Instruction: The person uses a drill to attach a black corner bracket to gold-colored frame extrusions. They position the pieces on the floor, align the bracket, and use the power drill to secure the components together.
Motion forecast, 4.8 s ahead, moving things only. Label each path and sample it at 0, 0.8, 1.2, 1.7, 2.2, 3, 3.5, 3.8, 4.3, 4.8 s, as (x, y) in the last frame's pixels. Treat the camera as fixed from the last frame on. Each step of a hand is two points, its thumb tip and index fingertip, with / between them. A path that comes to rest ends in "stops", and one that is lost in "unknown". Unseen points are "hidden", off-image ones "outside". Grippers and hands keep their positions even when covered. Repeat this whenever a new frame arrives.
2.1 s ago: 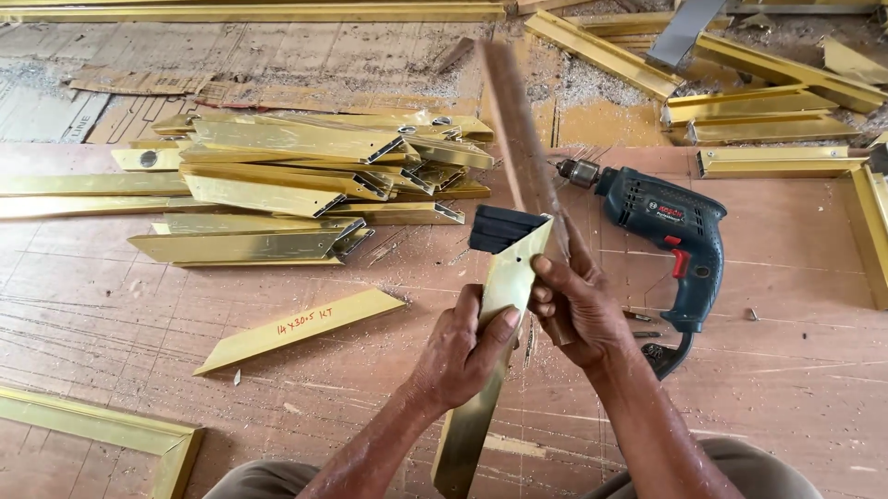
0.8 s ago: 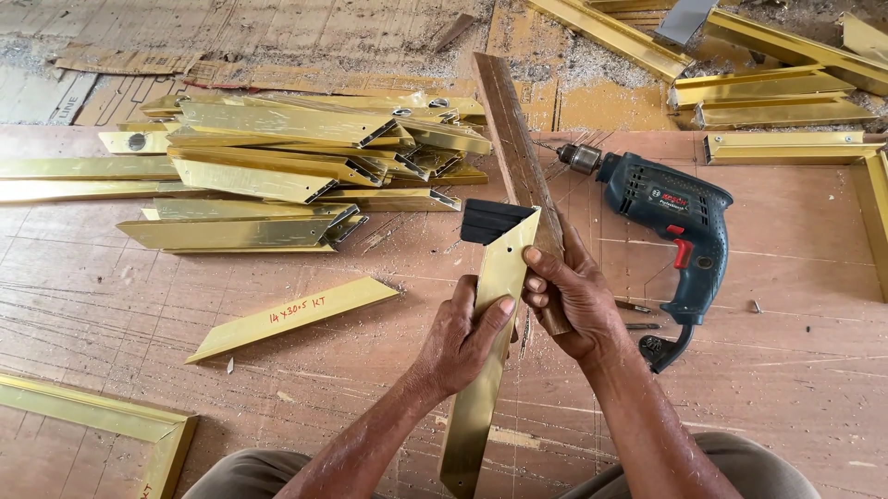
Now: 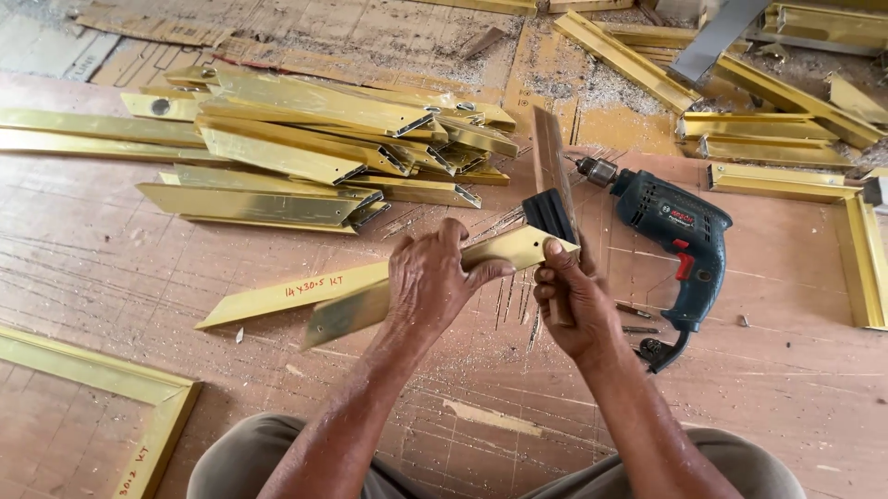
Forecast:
gold extrusion with black corner bracket: (444, 274) (449, 241) (461, 217) (440, 211) (440, 229) (401, 253) (329, 219) (232, 240) (221, 247) (215, 253)
brown wooden block: (552, 177) (563, 183) (595, 200) (580, 203) (576, 208) (529, 217) (528, 238) (535, 242) (539, 232) (569, 216)
left hand: (510, 271)/(459, 241) (473, 262)/(439, 211) (437, 226)/(358, 188) (385, 219)/(353, 202) (370, 217)/(357, 210) (348, 202)/(314, 237) (336, 187)/(307, 229) (232, 218)/(215, 249) (217, 222)/(203, 261) (333, 295)/(331, 270)
right hand: (554, 247)/(558, 225) (562, 246)/(555, 235) (600, 250)/(592, 235) (578, 255)/(570, 241) (579, 265)/(569, 243) (519, 300)/(540, 248) (507, 302)/(549, 243) (516, 316)/(560, 257) (522, 306)/(562, 266) (554, 285)/(575, 273)

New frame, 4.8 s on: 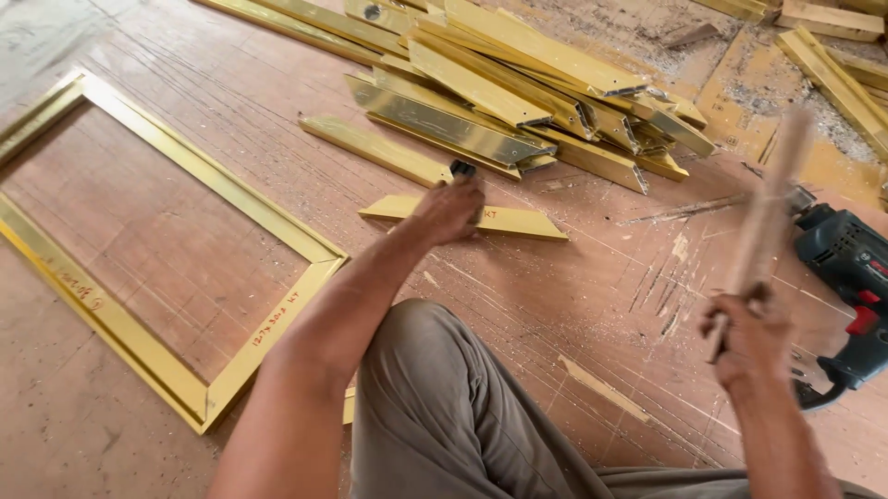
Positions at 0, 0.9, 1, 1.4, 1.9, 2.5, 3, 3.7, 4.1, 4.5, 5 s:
brown wooden block: (762, 233) (602, 290) (605, 290) (623, 276) (631, 288) (577, 292) stops
gold extrusion with red writing: (465, 216) (555, 190) (561, 219) (603, 300) (601, 258) (608, 276) (608, 277) (597, 278) stops
blue corded power drill: (852, 263) (852, 263) (852, 263) (852, 263) (852, 263) (852, 263) (868, 263) outside outside outside outside
left hand: (471, 231)/(478, 208) (546, 184)/(566, 171) (554, 217)/(576, 208) (633, 303)/(623, 290) (628, 250)/(618, 246) (623, 316)/(634, 270) (626, 326)/(634, 278) (699, 251)/(710, 235) (701, 292)/(707, 288) (713, 297)/(706, 291) (710, 297)/(698, 292)
right hand: (711, 294)/(736, 291) (671, 346)/(677, 299) (671, 335)/(683, 295) (752, 296)/(765, 279) (735, 300)/(742, 289) outside outside/(847, 309) outside outside outside outside

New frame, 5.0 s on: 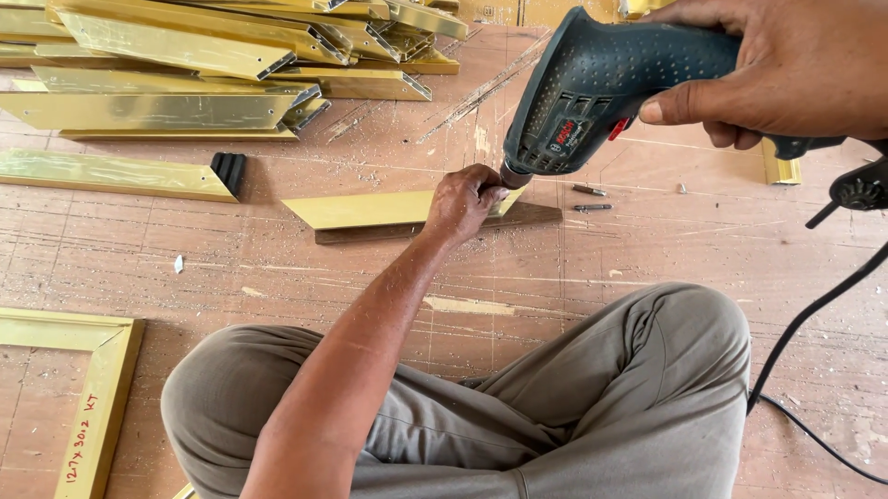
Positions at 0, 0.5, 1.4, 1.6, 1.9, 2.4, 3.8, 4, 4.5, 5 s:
blue corded power drill: (608, 83) (613, 95) (575, 118) (576, 119) (579, 114) (575, 114) (577, 117) (579, 117) (586, 115) (594, 110)
left hand: (507, 189)/(498, 187) (494, 249)/(467, 185) (485, 245)/(465, 187) stops
right hand: (650, 121)/(667, 40) (614, 133)/(631, 67) (591, 165)/(611, 67) (590, 167)/(619, 72) (587, 164)/(625, 67) (590, 163)/(619, 71) (592, 157)/(616, 84) (590, 159)/(612, 82) (599, 159)/(620, 72) (620, 154)/(634, 67)

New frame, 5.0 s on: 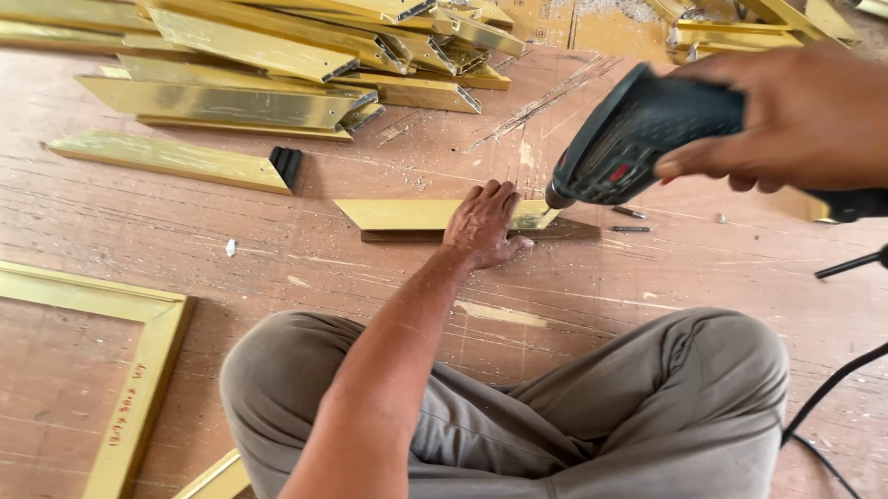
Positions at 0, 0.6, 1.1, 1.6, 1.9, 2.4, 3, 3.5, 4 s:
gold extrusion with red writing: (447, 213) (449, 217) (463, 211) (467, 120) (478, 180) (459, 235) (482, 226) (468, 223) (469, 225)
blue corded power drill: (659, 129) (707, 111) (674, 145) (662, 138) (680, 151) (680, 151) (675, 147) (665, 141) (747, 97)
left hand: (527, 249)/(514, 195) (523, 253)/(509, 200) (529, 244)/(521, 197) (482, 58)/(427, 37) (426, 145)/(394, 144) (394, 214)/(348, 220) (521, 250)/(515, 202) (513, 248)/(502, 201) (575, 180)/(544, 115)
right hand: (681, 172)/(698, 90) (771, 134)/(729, 126) (716, 164)/(675, 162) (671, 150)/(676, 143) (550, 249)/(550, 194) (541, 260)/(540, 211) (689, 168)/(714, 184) (693, 156)/(659, 163) (773, 139)/(773, 114)

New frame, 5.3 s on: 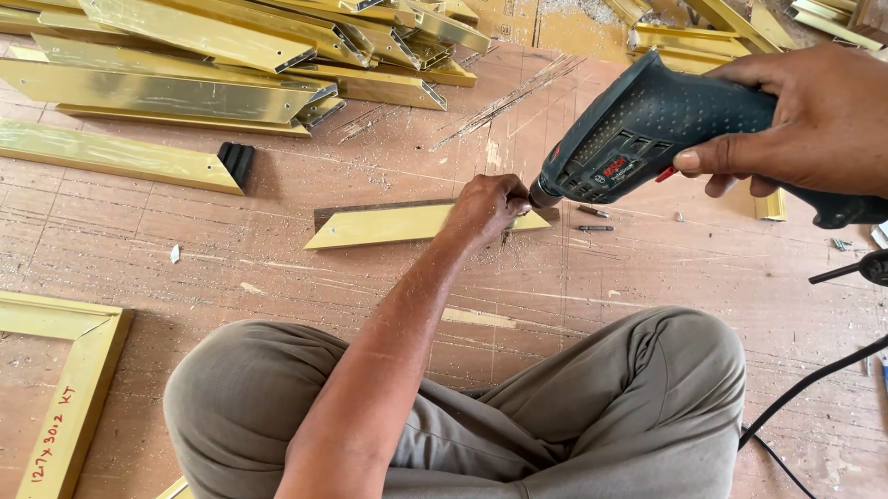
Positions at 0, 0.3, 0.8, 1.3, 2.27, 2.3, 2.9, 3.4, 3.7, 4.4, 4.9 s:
blue corded power drill: (663, 125) (662, 121) (648, 122) (639, 124) (637, 129) (637, 129) (635, 127) (634, 129) (633, 129) (661, 121) (664, 87)
left hand: (527, 200)/(525, 202) (528, 202)/(524, 201) (502, 250)/(486, 192) (496, 241)/(482, 193) (497, 243)/(481, 194) (497, 242)/(481, 194) (498, 243)/(480, 196) (496, 242)/(480, 196) stops
right hand: (687, 169)/(703, 107) (686, 167)/(702, 106) (671, 171)/(684, 111) (666, 179)/(688, 105) (662, 184)/(695, 107) (662, 184)/(695, 108) (657, 184)/(690, 109) (656, 183)/(691, 111) (653, 182)/(687, 114) (683, 153)/(699, 92) (710, 117)/(678, 119)

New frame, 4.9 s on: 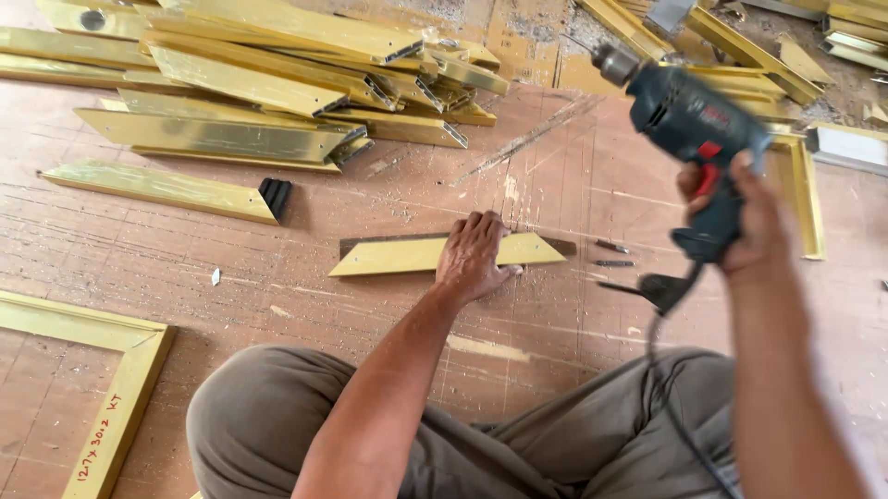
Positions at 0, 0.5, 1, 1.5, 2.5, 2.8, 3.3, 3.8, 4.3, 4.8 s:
brown wooden block: (444, 236) (444, 236) (444, 236) (444, 236) (482, 258) (477, 256) (479, 250) (474, 253) (480, 251) (465, 247)
gold extrusion with red writing: (445, 254) (450, 257) (452, 260) (448, 266) (343, 163) (264, 120) (256, 116) (241, 113) stops
blue corded power drill: (697, 125) (643, 172) (639, 180) (640, 187) (660, 177) stops
left hand: (518, 274)/(503, 232) (518, 279)/(505, 239) (528, 276)/(499, 238) (525, 284)/(494, 242) (376, 166)/(372, 155) (308, 132)/(304, 117) (294, 132)/(288, 113) (359, 164)/(350, 128) (446, 272)/(420, 242) (442, 246)/(423, 214)
right hand: (748, 155)/(714, 156) (668, 194)/(636, 195) (647, 200)/(619, 213) (648, 208)/(665, 215) (566, 236)/(569, 227) (560, 236)/(566, 224) (559, 225)/(566, 214) (556, 232)/(560, 218) (560, 235)/(560, 218) (648, 197)/(654, 200)

